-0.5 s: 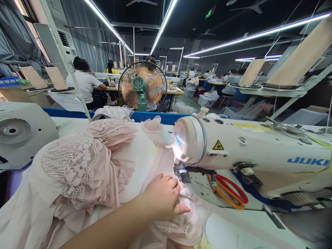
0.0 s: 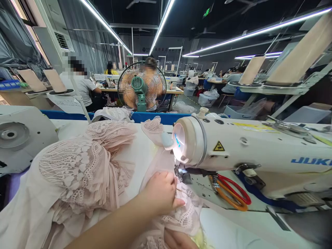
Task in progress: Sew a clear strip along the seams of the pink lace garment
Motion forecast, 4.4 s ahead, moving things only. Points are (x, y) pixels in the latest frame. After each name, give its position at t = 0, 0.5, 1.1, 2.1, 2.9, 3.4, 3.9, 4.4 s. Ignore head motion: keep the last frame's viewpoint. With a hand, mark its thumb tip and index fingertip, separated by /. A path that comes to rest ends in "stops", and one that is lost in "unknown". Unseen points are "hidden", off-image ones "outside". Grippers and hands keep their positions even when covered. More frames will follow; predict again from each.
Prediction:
pink lace garment: (174, 204) (163, 198) (163, 200) (159, 201) (160, 204) (160, 202) (164, 206) (167, 187)
left hand: (185, 205)/(175, 181) (176, 220)/(181, 206) (166, 216)/(176, 217) (177, 203)/(180, 196) (170, 187)/(178, 184) (170, 180)/(175, 173) (175, 185)/(181, 187) (171, 170)/(167, 172)

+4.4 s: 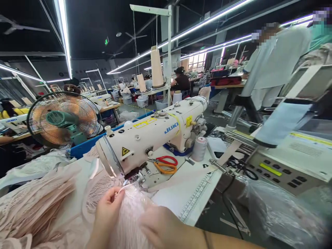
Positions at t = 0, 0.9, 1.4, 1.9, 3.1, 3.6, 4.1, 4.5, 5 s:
pink lace garment: (124, 211) (128, 227) (135, 224) (145, 223) (137, 230) (125, 225) (126, 222) (126, 225) (127, 217)
left hand: (122, 191)/(123, 195) (131, 208)/(132, 201) (137, 210)/(132, 197) (138, 200)/(132, 196) (140, 215)/(133, 196) (146, 217)/(136, 199) (143, 205)/(134, 195) (143, 204)/(134, 196) (142, 202)/(133, 191)
right hand: (145, 230)/(143, 230) (149, 215)/(143, 213) (161, 232)/(148, 211) (217, 229)/(197, 218) unknown

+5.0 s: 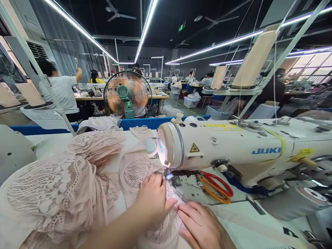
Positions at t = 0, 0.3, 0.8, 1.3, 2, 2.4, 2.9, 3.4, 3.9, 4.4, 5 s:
pink lace garment: (156, 201) (156, 202) (157, 194) (157, 192) (153, 193) (158, 193) (154, 181) (158, 182) (153, 172) (151, 169) (149, 161)
left hand: (175, 200)/(166, 182) (173, 199)/(164, 183) (175, 208)/(159, 183) (160, 214)/(153, 172) (151, 189)/(148, 160) (153, 182)/(151, 165) (182, 237)/(174, 198) (164, 204)/(167, 188) (166, 203)/(170, 200) (170, 217)/(169, 207) (166, 208)/(166, 196)
right hand: (183, 225)/(176, 213) (183, 223)/(176, 210) (178, 209)/(173, 205) (175, 203)/(171, 196) (172, 201)/(171, 193) (177, 206)/(175, 203) (201, 242)/(190, 230) (196, 223)/(181, 217) (185, 203)/(177, 201) (185, 204)/(174, 196) (199, 199)/(189, 197)

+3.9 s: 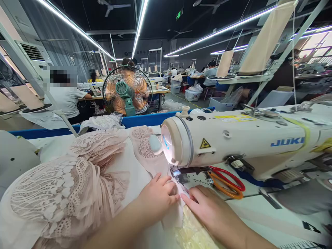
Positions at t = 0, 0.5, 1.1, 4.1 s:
pink lace garment: (158, 169) (156, 167) (154, 158) (155, 161)
red and orange scissors: (225, 182) (225, 182) (225, 182) (243, 218)
pale translucent strip: (270, 227) (270, 227) hidden (198, 213)
left hand: (174, 200)/(178, 197) (179, 215)/(178, 205) (175, 206)/(173, 194) outside/(238, 246)
right hand: (194, 200)/(185, 198) (194, 201)/(181, 193) (208, 196)/(198, 193) (238, 213)/(247, 213)

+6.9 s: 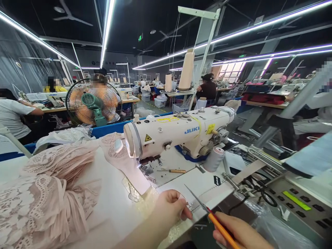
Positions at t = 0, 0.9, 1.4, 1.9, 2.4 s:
red and orange scissors: hidden (213, 212) (182, 165) (175, 163) (175, 163)
pale translucent strip: (182, 199) (180, 196) (183, 211) (166, 186) (164, 196)
left hand: (191, 199)/(184, 205) (189, 197)/(185, 205) (184, 203)/(182, 203) (163, 181)/(162, 183) (144, 203)/(144, 187)

